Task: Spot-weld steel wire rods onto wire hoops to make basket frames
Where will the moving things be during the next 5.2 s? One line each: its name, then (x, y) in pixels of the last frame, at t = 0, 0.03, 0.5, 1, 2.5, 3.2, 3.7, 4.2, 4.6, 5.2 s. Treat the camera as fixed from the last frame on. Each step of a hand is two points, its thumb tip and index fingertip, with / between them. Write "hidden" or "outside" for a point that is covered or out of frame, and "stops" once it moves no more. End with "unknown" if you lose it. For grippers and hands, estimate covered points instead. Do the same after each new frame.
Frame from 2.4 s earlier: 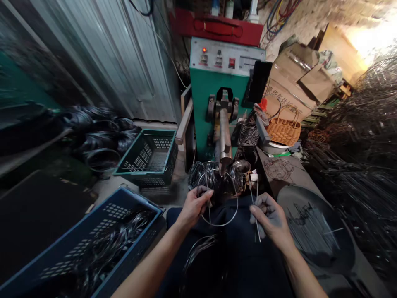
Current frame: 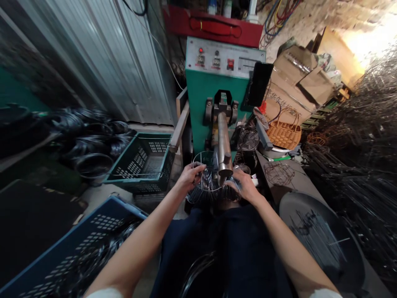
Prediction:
steel wire hoop: (210, 171) (210, 171) (203, 183) (178, 185) hidden hidden hidden hidden hidden hidden
steel wire hoop: hidden hidden hidden hidden (231, 242) (234, 270) (238, 246) (240, 232) (240, 226) (241, 227)
thin steel wire rods: hidden hidden hidden (258, 222) (235, 236) (248, 231) (227, 245) (229, 231) (228, 226) (229, 226)
left hand: (207, 167)/(203, 169) (207, 167)/(203, 168) (198, 177)/(195, 179) (192, 189)/(185, 185) (221, 252)/(215, 238) (224, 278)/(219, 259) (223, 247)/(220, 226) (222, 232)/(221, 213) (220, 225)/(223, 210) (221, 227)/(223, 210)
right hand: (225, 184)/(224, 178) (225, 183)/(224, 178) (238, 185)/(233, 178) (257, 225)/(255, 218) (230, 269)/(229, 241) (240, 255)/(243, 234) (231, 297)/(224, 260) (233, 268)/(224, 241) (233, 262)/(223, 236) (235, 263)/(225, 236)

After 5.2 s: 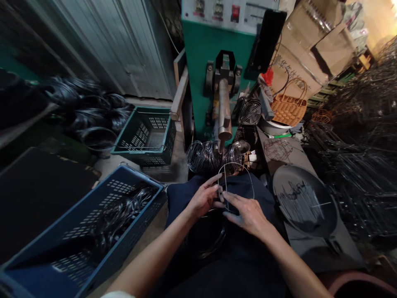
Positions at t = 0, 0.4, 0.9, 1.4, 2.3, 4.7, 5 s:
steel wire hoop: (236, 188) (236, 187) (235, 183) (234, 177) (227, 147) hidden (215, 188)
thin steel wire rods: (226, 187) (226, 187) (225, 183) (225, 178) (219, 147) hidden hidden
bunch of thin steel wire rods: hidden hidden hidden hidden hidden (301, 205) (289, 193)
left hand: (219, 187)/(221, 175) (218, 186)/(221, 175) (220, 187)/(220, 172) (220, 181)/(219, 166) (217, 150)/(215, 141) unknown
right hand: (229, 213)/(222, 194) (232, 212)/(222, 193) (232, 210)/(221, 191) (232, 204)/(221, 187) (228, 168)/(228, 162) (294, 206)/(294, 206) (280, 195)/(278, 197)

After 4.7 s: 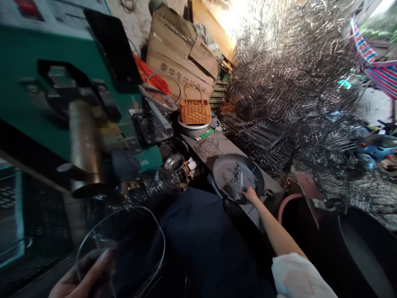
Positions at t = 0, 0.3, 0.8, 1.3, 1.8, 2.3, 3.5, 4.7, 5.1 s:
steel wire hoop: hidden (133, 256) (135, 258) (137, 252) (132, 248) (129, 241) (94, 200) hidden hidden
bunch of thin steel wire rods: (242, 182) (226, 183) (181, 272) (185, 261) (185, 251) (184, 244) (168, 173) (192, 200) (196, 204)
right hand: (238, 186)/(239, 186) (221, 191)/(222, 192) (171, 267)/(153, 256) (172, 262)/(155, 254) (170, 255)/(153, 249) (166, 249)/(150, 243) (140, 186)/(148, 184) (190, 211)/(195, 210) (189, 217)/(192, 217)

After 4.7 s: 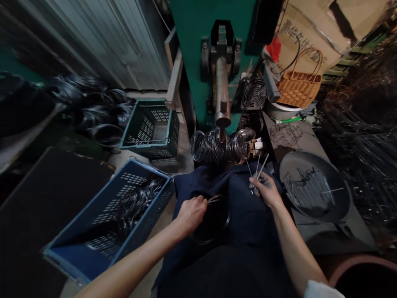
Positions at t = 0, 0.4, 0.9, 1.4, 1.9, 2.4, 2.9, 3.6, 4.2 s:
steel wire hoop: hidden hidden (224, 183) (233, 178) (236, 174) (236, 169) (236, 166) (226, 132) (225, 131)
bunch of thin steel wire rods: (257, 172) (260, 177) (233, 221) (236, 212) (239, 208) (241, 203) (241, 198) (241, 163) (241, 167)
left hand: (200, 207)/(203, 208) (197, 210)/(197, 214) (213, 189)/(208, 183) (219, 181)/(217, 172) (221, 177)/(219, 169) (222, 173)/(219, 164) (221, 168)/(218, 159) (216, 134)/(212, 130) (215, 133)/(212, 130)
right hand: (252, 179)/(254, 181) (250, 182)/(251, 184) (220, 216)/(214, 199) (228, 204)/(219, 190) (231, 199)/(222, 187) (232, 195)/(223, 182) (235, 191)/(223, 178) (230, 149)/(231, 150) (227, 151)/(226, 155)

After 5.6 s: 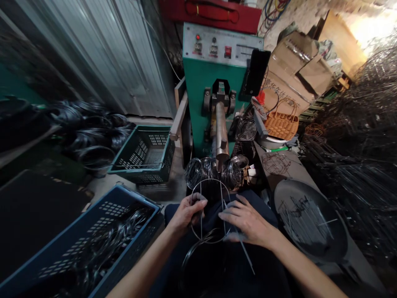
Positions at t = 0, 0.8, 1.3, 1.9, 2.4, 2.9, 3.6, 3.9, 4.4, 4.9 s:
steel wire hoop: (211, 210) (211, 200) (207, 167) (207, 160) (232, 198) hidden hidden hidden hidden hidden
steel wire hoop: hidden hidden hidden hidden hidden hidden (212, 233) (224, 211) (230, 209) (232, 206)
bunch of thin steel wire rods: (243, 247) (244, 231) hidden hidden (265, 194) (258, 199) (247, 206) (229, 244) (234, 244) (234, 243)
left hand: (207, 201)/(205, 203) (207, 190)/(204, 193) (206, 163)/(201, 165) (204, 154)/(200, 156) (229, 197)/(228, 202) (200, 247)/(202, 240) (200, 236)/(200, 223) (213, 217)/(208, 205) (216, 211)/(213, 202) (219, 210)/(214, 200)
right hand: (228, 239)/(218, 216) (226, 226)/(219, 206) (227, 176)/(226, 169) (223, 160)/(223, 162) (247, 191)/(248, 193) (254, 178)/(255, 180) (245, 218)/(243, 216) (218, 245)/(213, 220) (223, 239)/(217, 218) (227, 236)/(218, 217)

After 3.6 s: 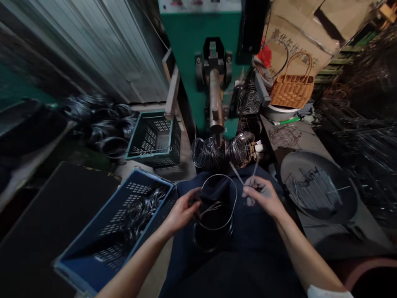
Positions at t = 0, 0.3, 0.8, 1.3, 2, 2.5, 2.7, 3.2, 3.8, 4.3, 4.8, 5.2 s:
steel wire hoop: (216, 202) (226, 183) (232, 182) (234, 178) (234, 173) (235, 169) (235, 168) (226, 149) (222, 134) (214, 165) (213, 184) (213, 183)
bunch of thin steel wire rods: (248, 178) (231, 210) (236, 210) (236, 209) (237, 205) (239, 199) (240, 200) (241, 183) (236, 179) (231, 174) (224, 184) (223, 181)
left hand: (205, 204)/(205, 194) (215, 189)/(212, 180) (219, 183)/(216, 176) (221, 182)/(218, 175) (220, 177)/(217, 171) (222, 173)/(218, 166) (222, 173)/(218, 166) (218, 153)/(214, 148) (213, 136)/(208, 134) (210, 158)/(209, 161) (208, 176)/(207, 180) (208, 175)/(205, 179)
right hand: (246, 188)/(244, 187) (222, 211)/(216, 191) (227, 207)/(220, 189) (230, 204)/(221, 188) (232, 197)/(222, 184) (235, 193)/(224, 181) (235, 194)/(224, 181) (228, 171)/(226, 165) (226, 150)/(228, 151) (232, 178)/(225, 176) (230, 213)/(222, 188) (230, 205)/(219, 185)

